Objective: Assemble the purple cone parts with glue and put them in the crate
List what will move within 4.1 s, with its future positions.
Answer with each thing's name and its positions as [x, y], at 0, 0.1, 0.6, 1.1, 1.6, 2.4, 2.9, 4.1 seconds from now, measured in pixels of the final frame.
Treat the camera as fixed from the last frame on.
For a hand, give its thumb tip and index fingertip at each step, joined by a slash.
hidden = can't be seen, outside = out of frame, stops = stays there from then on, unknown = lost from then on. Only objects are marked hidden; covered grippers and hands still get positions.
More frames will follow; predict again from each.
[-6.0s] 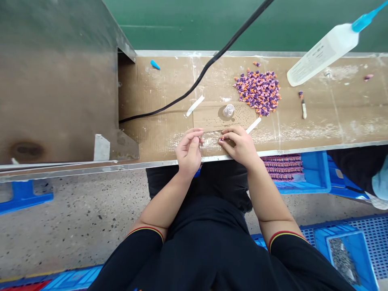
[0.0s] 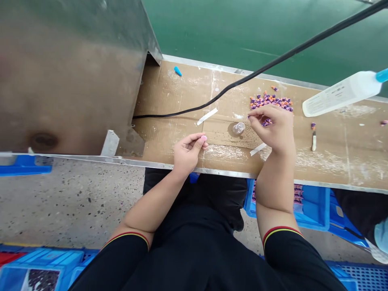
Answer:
purple cone part with orange tip: [249, 116] [249, 113] [211, 144] [210, 149] [208, 145] [208, 145] [211, 145] [230, 156]
small pink part: [205, 142] [205, 141] [204, 138] [207, 142] [204, 142] [206, 143] [210, 142] [229, 157]
left hand: [206, 138]/[206, 134] [206, 137]/[206, 135] [206, 141]/[207, 138] [207, 144]/[206, 140] [202, 143]/[204, 142] [205, 144]/[207, 143] [209, 147]/[212, 144] [185, 141]/[199, 138]
right hand: [251, 119]/[246, 119] [251, 116]/[246, 116] [214, 148]/[212, 144] [212, 152]/[209, 149] [210, 149]/[207, 146] [209, 147]/[207, 146] [212, 146]/[209, 145] [236, 155]/[226, 151]

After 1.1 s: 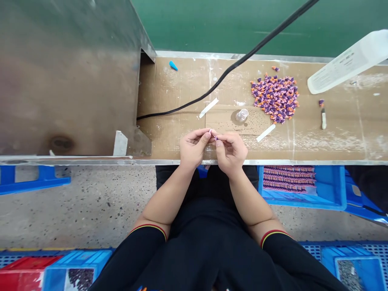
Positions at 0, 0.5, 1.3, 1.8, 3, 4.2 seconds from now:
purple cone part with orange tip: [215, 138] [213, 135] [212, 134] [216, 134] [236, 144] hidden
small pink part: [212, 132] [208, 132] [211, 133] [215, 132] [235, 145] hidden
left hand: [212, 133]/[210, 131] [207, 133]/[208, 133] [210, 134]/[211, 133] [214, 136]/[216, 133] [190, 133]/[203, 129] [205, 129]/[208, 134]
right hand: [217, 141]/[215, 139] [215, 138]/[212, 136] [214, 136]/[212, 136] [217, 135]/[214, 135] [242, 143]/[232, 140] [307, 191]/[312, 188]

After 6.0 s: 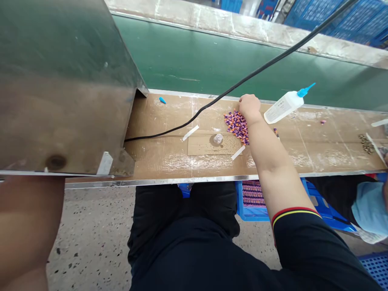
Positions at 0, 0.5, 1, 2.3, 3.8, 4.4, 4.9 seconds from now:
purple cone part with orange tip: hidden [222, 130] [223, 134] [204, 151] [196, 155] stops
right hand: [243, 105]/[240, 103] [222, 130]/[222, 130] [225, 135]/[223, 137] [207, 150]/[205, 151] [198, 157]/[197, 156] stops

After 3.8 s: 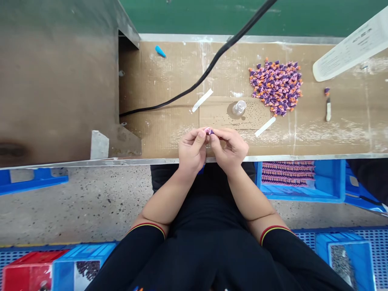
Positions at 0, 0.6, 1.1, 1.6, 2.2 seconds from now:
right hand: [213, 134]/[210, 133] [213, 135]/[212, 132] [213, 133]/[211, 132] [214, 134]/[212, 131] [236, 141]/[231, 147]

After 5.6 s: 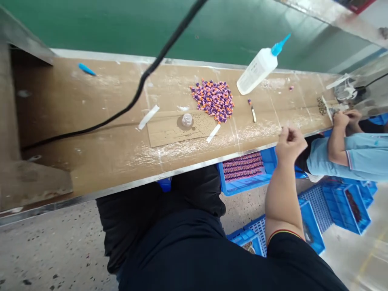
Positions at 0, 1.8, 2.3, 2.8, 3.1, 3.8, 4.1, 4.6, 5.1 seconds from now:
purple cone part with orange tip: hidden [186, 115] [186, 115] [197, 102] [197, 125] [168, 149] [171, 149] [177, 147] [173, 146]
small pink part: hidden hidden hidden hidden [151, 165] [162, 148] [164, 151] [170, 145] [169, 145]
right hand: [284, 128]/[278, 129] [189, 114]/[186, 117] [189, 115]/[187, 117] [199, 107]/[196, 105] [198, 127]/[196, 126] [173, 151]/[171, 147] [175, 151]/[172, 148] [180, 148]/[176, 146] [175, 148]/[171, 146]

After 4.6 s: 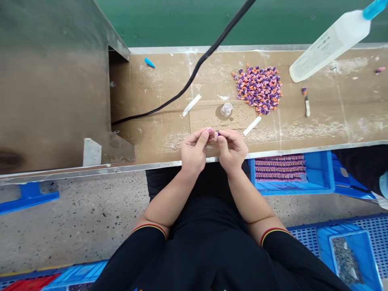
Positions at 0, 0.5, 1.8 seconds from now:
left hand: [208, 132]/[210, 130] [210, 133]/[209, 131] [213, 138]/[216, 132]

